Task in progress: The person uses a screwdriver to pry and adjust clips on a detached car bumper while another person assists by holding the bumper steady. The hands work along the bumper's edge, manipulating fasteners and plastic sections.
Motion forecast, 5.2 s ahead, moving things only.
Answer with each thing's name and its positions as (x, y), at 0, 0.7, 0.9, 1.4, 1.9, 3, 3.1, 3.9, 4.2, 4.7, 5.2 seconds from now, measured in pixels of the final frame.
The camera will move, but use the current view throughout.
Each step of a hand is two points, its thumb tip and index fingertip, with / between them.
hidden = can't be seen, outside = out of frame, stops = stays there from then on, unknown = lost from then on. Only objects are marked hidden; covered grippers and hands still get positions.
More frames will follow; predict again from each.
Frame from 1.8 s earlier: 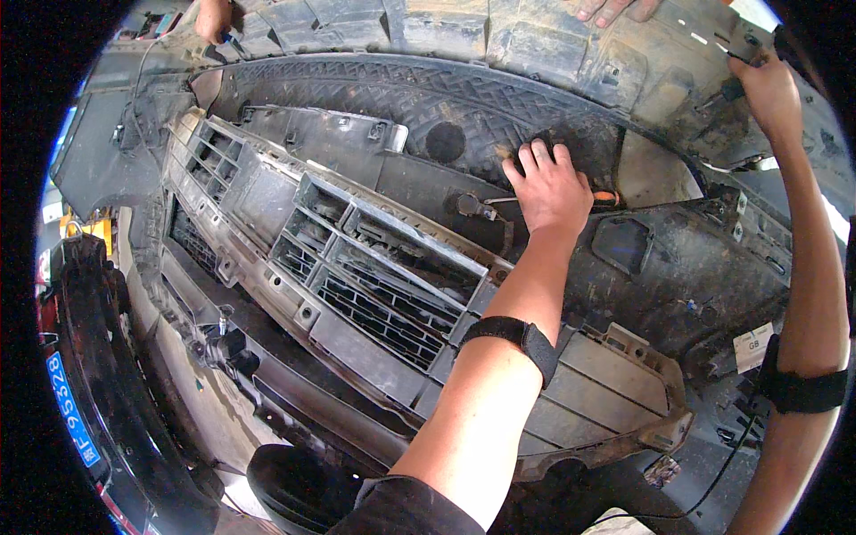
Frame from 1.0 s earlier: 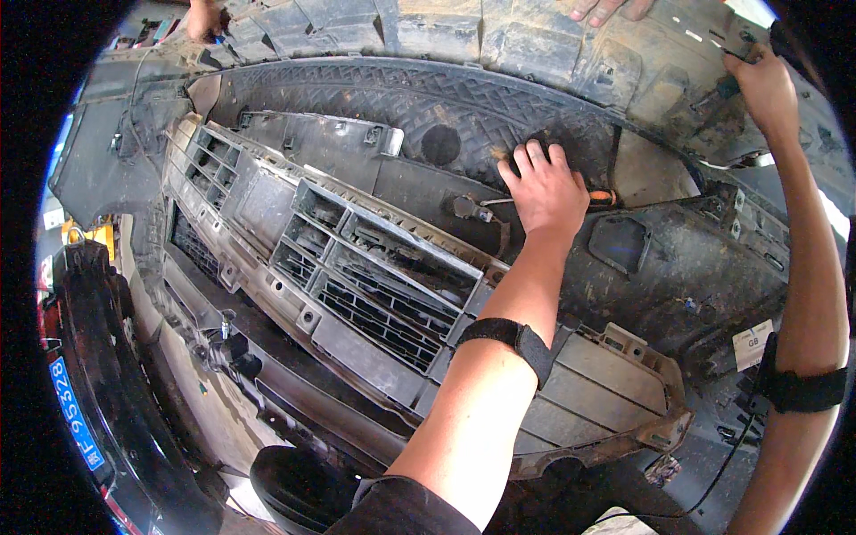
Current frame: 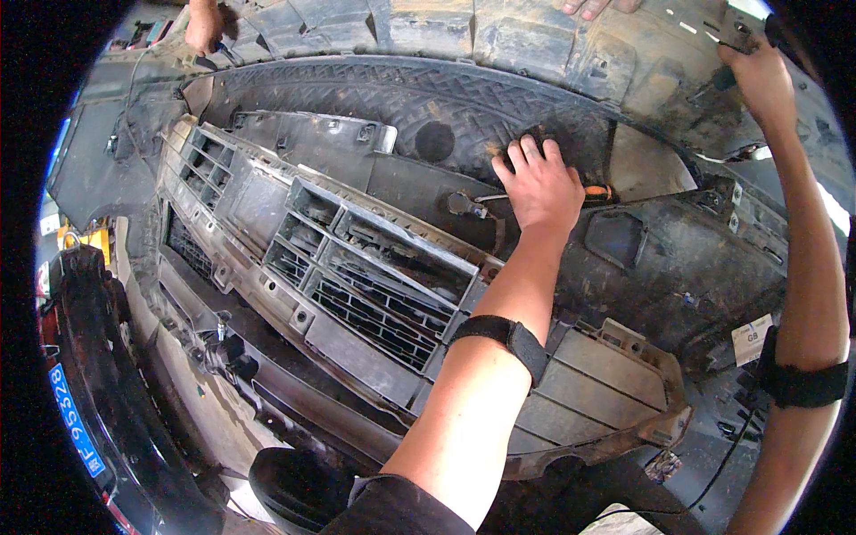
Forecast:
green and black handled screwdriver: (722, 79) (722, 81) (722, 81) (722, 80) (721, 82) (718, 89) (726, 91) hidden hidden (687, 88) (691, 84)
left hand: (565, 167)/(543, 149) (564, 171)/(542, 151) (563, 167)/(541, 149) (562, 166)/(541, 149) (560, 165)/(542, 151) (555, 172)/(537, 155) (555, 172)/(538, 156) (551, 168)/(534, 152) stops
right hand: (723, 42)/(740, 41) (723, 44)/(738, 44) (724, 46)/(740, 47) (722, 45)/(738, 48) (723, 47)/(740, 53) (724, 63)/(733, 69) (715, 66)/(719, 72) (687, 59)/(693, 54) (688, 61)/(691, 58) (685, 61)/(692, 57) (678, 88)/(684, 90)

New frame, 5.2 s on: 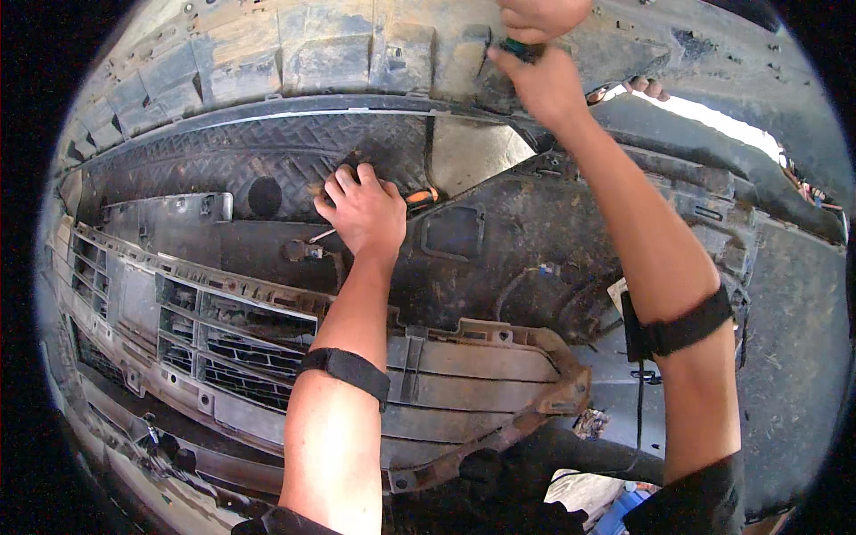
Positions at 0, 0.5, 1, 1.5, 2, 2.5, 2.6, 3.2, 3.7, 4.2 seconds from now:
right hand: (503, 58)/(514, 58) (595, 86)/(613, 96) (537, 125)/(568, 106) (519, 140)/(527, 138) (518, 145)/(519, 141) (520, 143)/(523, 137) (517, 139)/(520, 134) (520, 143)/(517, 134) (512, 150)/(514, 134) (517, 150)/(516, 138)

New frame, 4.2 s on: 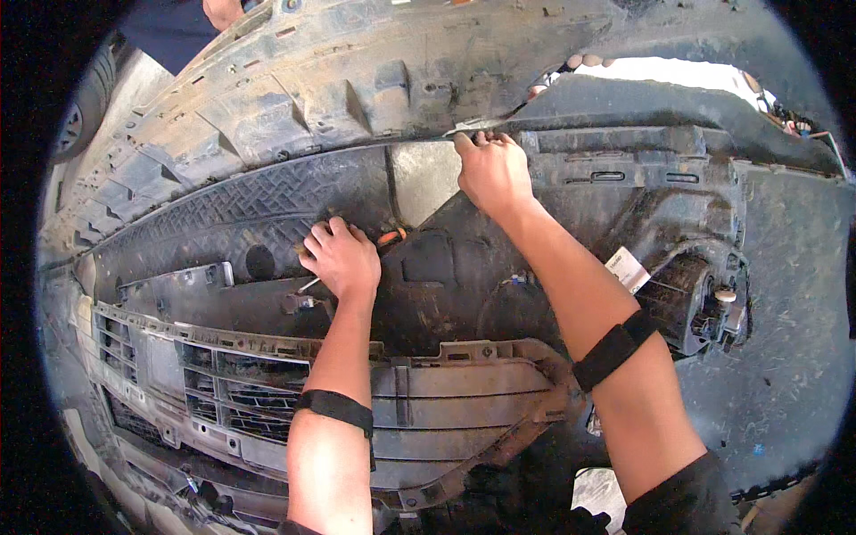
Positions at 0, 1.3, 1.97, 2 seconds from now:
left hand: (349, 229)/(336, 228) (349, 221)/(334, 219) (367, 209)/(342, 212) (371, 213)/(345, 216)
right hand: (474, 163)/(470, 151) (472, 156)/(471, 143) (489, 249)/(494, 229) (492, 268)/(498, 248)

